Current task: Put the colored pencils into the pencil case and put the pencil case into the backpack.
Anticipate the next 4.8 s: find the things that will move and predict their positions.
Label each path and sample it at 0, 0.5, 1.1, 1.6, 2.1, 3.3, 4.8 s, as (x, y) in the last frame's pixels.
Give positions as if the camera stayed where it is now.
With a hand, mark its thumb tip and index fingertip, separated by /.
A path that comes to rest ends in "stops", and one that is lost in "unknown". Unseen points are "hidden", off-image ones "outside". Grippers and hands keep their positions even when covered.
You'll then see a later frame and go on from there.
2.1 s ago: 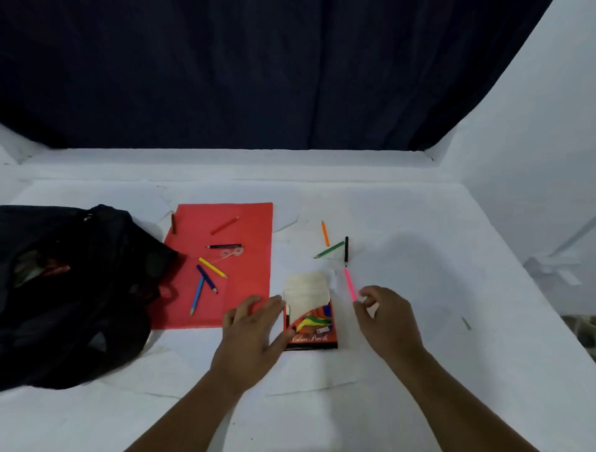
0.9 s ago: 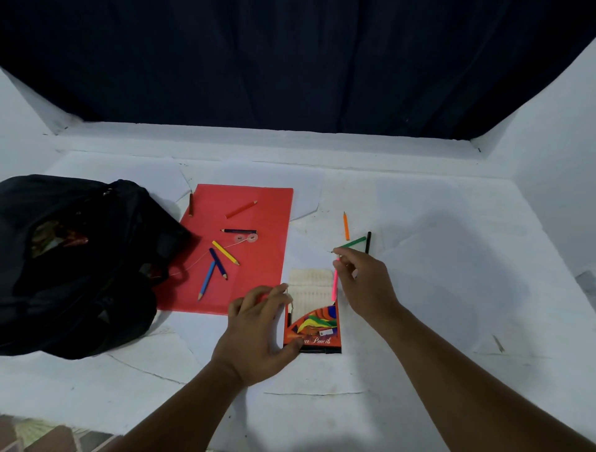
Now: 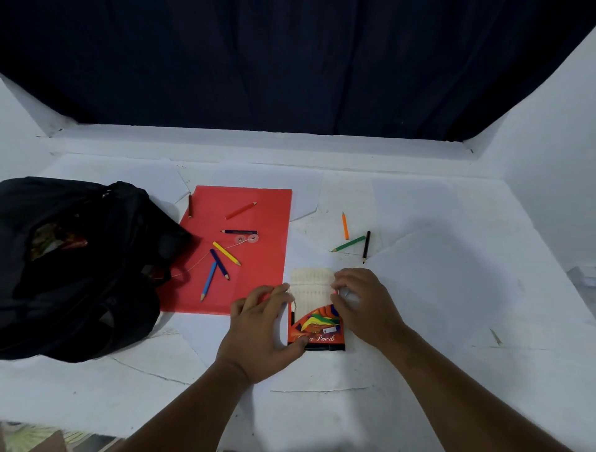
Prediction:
light blue pencil: (209, 280) (209, 280) (214, 277) (301, 288) (320, 292) (334, 293) (335, 295)
left hand: (308, 337)/(293, 297) (285, 300)/(281, 287) (206, 294)/(214, 285) (277, 280)/(293, 280) (318, 296)/(321, 277) (331, 297)/(333, 289) (305, 304)/(299, 286)
right hand: (330, 296)/(334, 289) (327, 301)/(336, 292) (326, 298)/(335, 290) (337, 293)/(336, 289) (339, 294)/(335, 286) (340, 293)/(337, 281) (336, 278)/(338, 284)

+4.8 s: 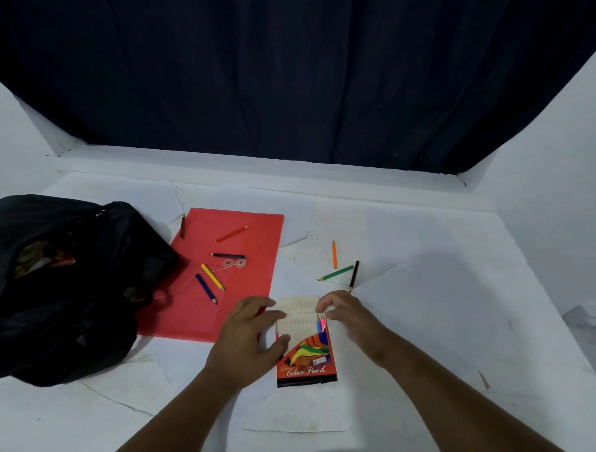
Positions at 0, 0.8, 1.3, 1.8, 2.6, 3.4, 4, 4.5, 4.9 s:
black pencil: (354, 276) (350, 286) (316, 301) (316, 320) (315, 325) stops
green pencil: (336, 273) (336, 273) (336, 273) (336, 273) (329, 281) (313, 324) stops
orange pencil: (334, 254) (334, 254) (334, 254) (334, 254) (334, 254) (334, 254) (334, 254) (330, 257) (316, 272)
right hand: (320, 309)/(321, 315) (352, 285)/(347, 280) (319, 281)/(318, 280) (310, 316)/(313, 302) (326, 281)/(325, 275) (304, 313)/(308, 298) (319, 270)/(319, 260) (330, 265)/(334, 253) (309, 282)/(313, 249)

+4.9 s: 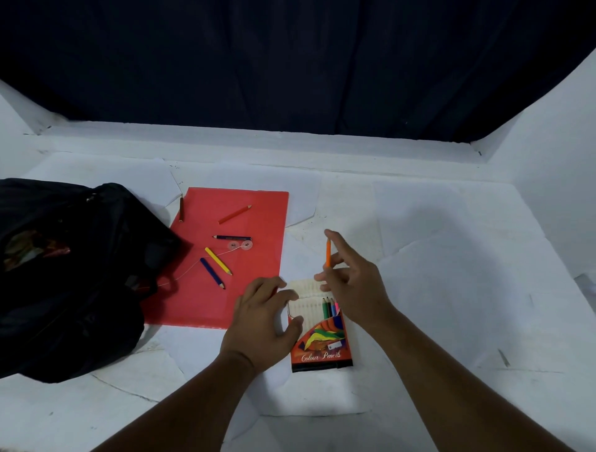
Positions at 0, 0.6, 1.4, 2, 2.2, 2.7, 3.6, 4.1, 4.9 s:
orange pencil: (328, 253) (320, 297) (320, 313) stops
dark blue pencil: (212, 273) (212, 273) (212, 273) (212, 273) (214, 281) (215, 280) (309, 308) (308, 306) (315, 314)
left hand: (300, 316)/(293, 299) (300, 315)/(290, 290) (299, 315)/(291, 292) (239, 275)/(255, 264) (205, 287)/(225, 274) (213, 281)/(220, 282) (297, 294)/(304, 276) (313, 308)/(310, 283) (308, 317)/(314, 306)
right hand: (321, 265)/(325, 230) (310, 306)/(315, 271) (315, 325)/(320, 307) (313, 329)/(320, 308) (314, 327)/(319, 305) (313, 326)/(318, 303) (314, 338)/(319, 299) (313, 338)/(320, 293) (314, 339)/(320, 290)

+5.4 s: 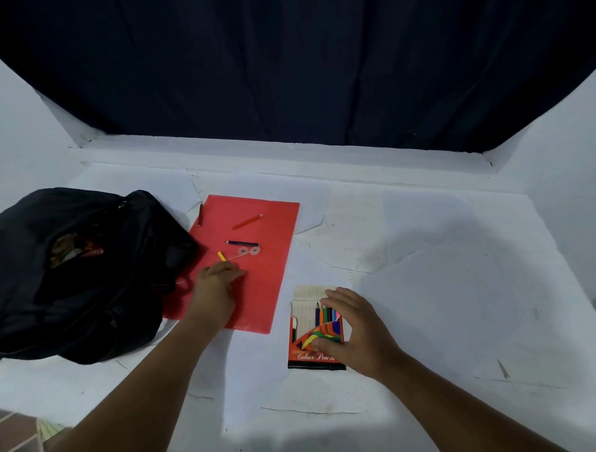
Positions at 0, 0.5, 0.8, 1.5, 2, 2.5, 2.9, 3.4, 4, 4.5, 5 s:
yellow pencil: (226, 262) (256, 284) (303, 314) (312, 315) stops
dark purple pencil: (242, 243) (242, 243) (242, 243) (242, 243) (242, 243) (248, 243) (243, 236) (296, 303) (304, 312) (306, 317) (303, 313)
left hand: (218, 289)/(239, 275) (251, 269)/(255, 265) (294, 288)/(299, 288) (311, 327)/(311, 312) (292, 306)/(301, 301) (241, 255)/(248, 237) (234, 242)/(241, 237) (286, 297)/(301, 303) (302, 314)/(306, 291) (302, 324)/(309, 305) (265, 261)/(268, 250)

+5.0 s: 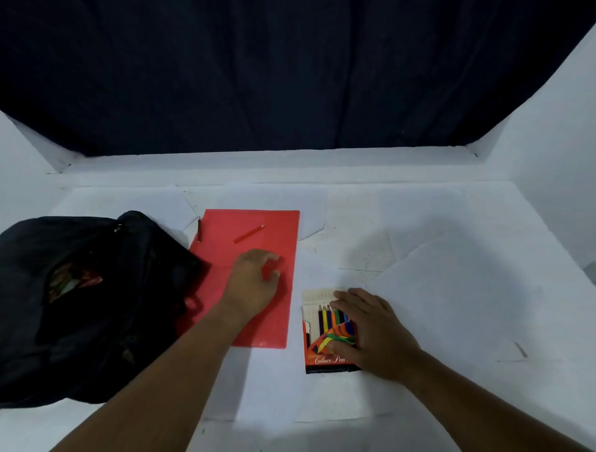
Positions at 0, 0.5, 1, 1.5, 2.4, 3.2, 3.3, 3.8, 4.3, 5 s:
red pencil: (249, 233) (258, 232) (314, 274) (314, 313) (317, 318) stops
brown pencil: (199, 229) (199, 229) (199, 229) (199, 229) (199, 229) (199, 229) (199, 229) (196, 223) (217, 227) (300, 288)
left hand: (274, 271)/(276, 260) (253, 242)/(255, 232) (313, 269)/(318, 259) (318, 321)/(313, 302) (318, 327)/(318, 309) (242, 256)/(250, 253) (218, 245)/(223, 244) (206, 239)/(208, 241) (204, 237)/(214, 234) (287, 307)/(288, 284)
right hand: (326, 341)/(330, 298) (324, 338)/(333, 297) (326, 336)/(332, 296) (325, 335)/(334, 295) (321, 339)/(330, 294) (322, 343)/(320, 290) (312, 330)/(316, 288) (252, 290)/(255, 269) (255, 298)/(262, 282) (317, 278)/(313, 280)

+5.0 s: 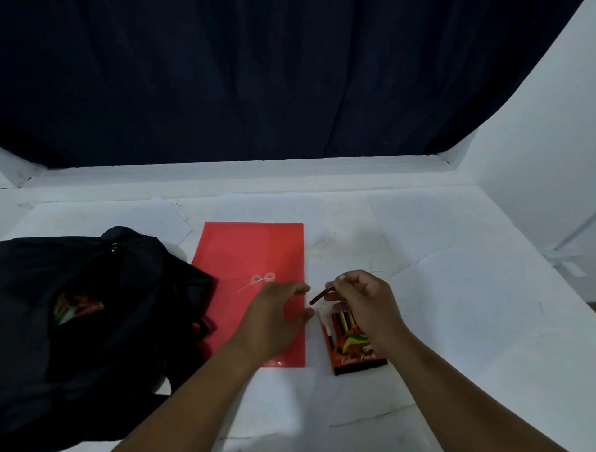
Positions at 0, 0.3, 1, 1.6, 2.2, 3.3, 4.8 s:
brown pencil: (323, 294) (342, 296) (331, 325) (335, 328) hidden hidden hidden
colored pencil box: (352, 339) (352, 339) (354, 339) (352, 338) (354, 339) (368, 323) (194, 277)
black backpack: (91, 331) (91, 331) (91, 331) (91, 331) (91, 331) (91, 331) (61, 342)
left hand: (308, 313)/(306, 291) (341, 355)/(323, 317) (340, 358)/(320, 323) (340, 357)/(321, 317) (340, 356)/(319, 317) (322, 339)/(304, 330) outside
right hand: (338, 282)/(334, 284) (345, 281)/(347, 270) (330, 323)/(326, 305) (349, 294)/(343, 273) (351, 311)/(342, 303) (384, 323)/(372, 306) (209, 282)/(201, 270)

